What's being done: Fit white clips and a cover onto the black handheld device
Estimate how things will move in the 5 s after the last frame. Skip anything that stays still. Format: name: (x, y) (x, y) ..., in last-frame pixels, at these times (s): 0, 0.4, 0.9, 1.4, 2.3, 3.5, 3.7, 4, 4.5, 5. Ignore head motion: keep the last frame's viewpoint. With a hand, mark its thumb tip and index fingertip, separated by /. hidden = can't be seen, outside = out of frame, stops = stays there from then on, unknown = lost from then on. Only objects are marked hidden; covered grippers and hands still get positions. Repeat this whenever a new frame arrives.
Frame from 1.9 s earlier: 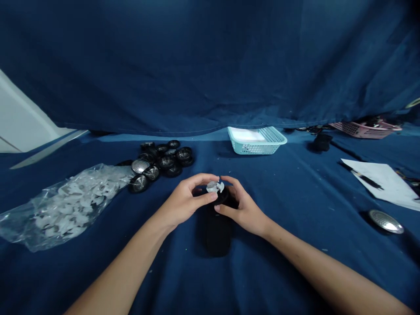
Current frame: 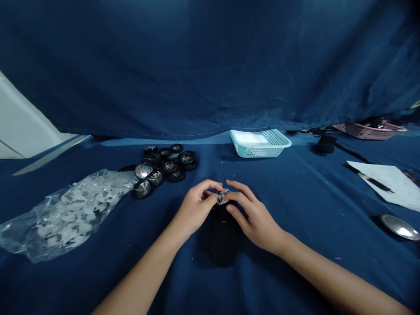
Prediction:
black handheld device: (224, 231) (226, 231) (231, 233) (211, 225) (202, 204) (201, 191) (201, 191) (201, 195) (202, 198) (200, 199)
white plastic clip: (222, 196) (225, 197) (222, 198) (217, 199) (213, 179) (218, 177) (216, 175) (212, 173) (211, 176) (211, 178)
left hand: (219, 194)/(223, 191) (216, 191)/(221, 188) (232, 219)/(229, 196) (222, 217)/(221, 187) (203, 186)/(208, 171) (212, 191)/(201, 162) (207, 187)/(198, 161) (204, 186)/(197, 162) (202, 185)/(197, 165) (204, 189)/(197, 164)
right hand: (231, 208)/(222, 200) (233, 209)/(223, 200) (235, 209)/(223, 203) (229, 200)/(214, 196) (220, 186)/(213, 172) (223, 182)/(221, 173) (225, 180)/(217, 172) (224, 181)/(216, 171) (219, 181)/(210, 172) (218, 180)/(210, 168)

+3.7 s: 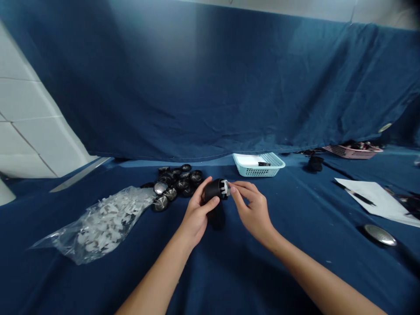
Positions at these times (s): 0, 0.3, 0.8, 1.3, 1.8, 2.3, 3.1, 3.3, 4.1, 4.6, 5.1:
black handheld device: (215, 200) (215, 204) (216, 206) (214, 207) (216, 205) (221, 208) (221, 209) (220, 208) (221, 211) (218, 210) (218, 207)
right hand: (233, 191)/(226, 186) (232, 192)/(226, 184) (228, 192)/(221, 185) (228, 191)/(222, 183) (230, 192)/(224, 184) (231, 196)/(226, 187) (237, 199)/(227, 184) (236, 199)/(226, 186) (236, 195)/(227, 188) (229, 197)/(228, 188) (231, 192)/(229, 190)

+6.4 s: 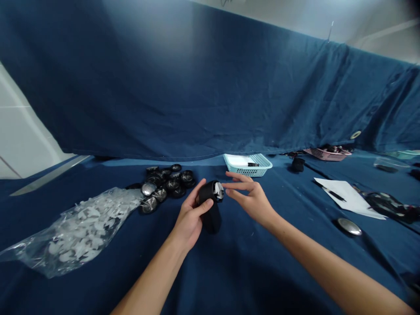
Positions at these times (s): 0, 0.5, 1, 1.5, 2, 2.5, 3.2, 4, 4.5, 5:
black handheld device: (210, 207) (209, 205) (209, 207) (212, 211) (212, 214) (211, 218) (209, 226) (203, 207) (204, 212) (202, 213)
round silver cover with black rim: (349, 227) (349, 227) (349, 227) (349, 227) (300, 214) (224, 194) (217, 191) (211, 189) (210, 191) (211, 193)
left hand: (215, 199)/(205, 180) (212, 197)/(203, 180) (212, 198)/(203, 181) (213, 194)/(211, 185) (214, 196)/(217, 193) (216, 200)/(216, 191) (211, 200)/(218, 198) (206, 192)/(201, 182) (206, 194)/(204, 186) (206, 195)/(206, 187)
right hand: (225, 191)/(221, 185) (227, 196)/(219, 192) (234, 200)/(220, 189) (287, 194)/(289, 181) (331, 212)/(335, 216) (221, 202)/(217, 183) (222, 215)/(210, 198) (211, 191)/(209, 183) (212, 193)/(209, 182) (212, 196)/(209, 178)

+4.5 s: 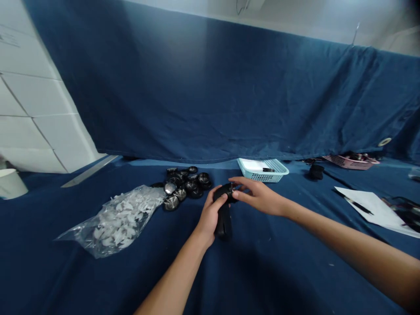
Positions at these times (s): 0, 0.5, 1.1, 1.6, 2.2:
black handheld device: (224, 212) (222, 212) (233, 214) (221, 250) (202, 254)
round silver cover with black rim: (234, 192) (236, 192) (255, 206) (251, 233) (225, 233)
left hand: (227, 194)/(223, 187) (227, 195)/(225, 188) (242, 207)/(235, 193) (231, 219)/(235, 221) (213, 226)/(216, 219)
right hand: (233, 194)/(228, 183) (233, 197)/(229, 180) (246, 193)/(240, 201) (255, 246)/(233, 221) (221, 241)/(216, 214)

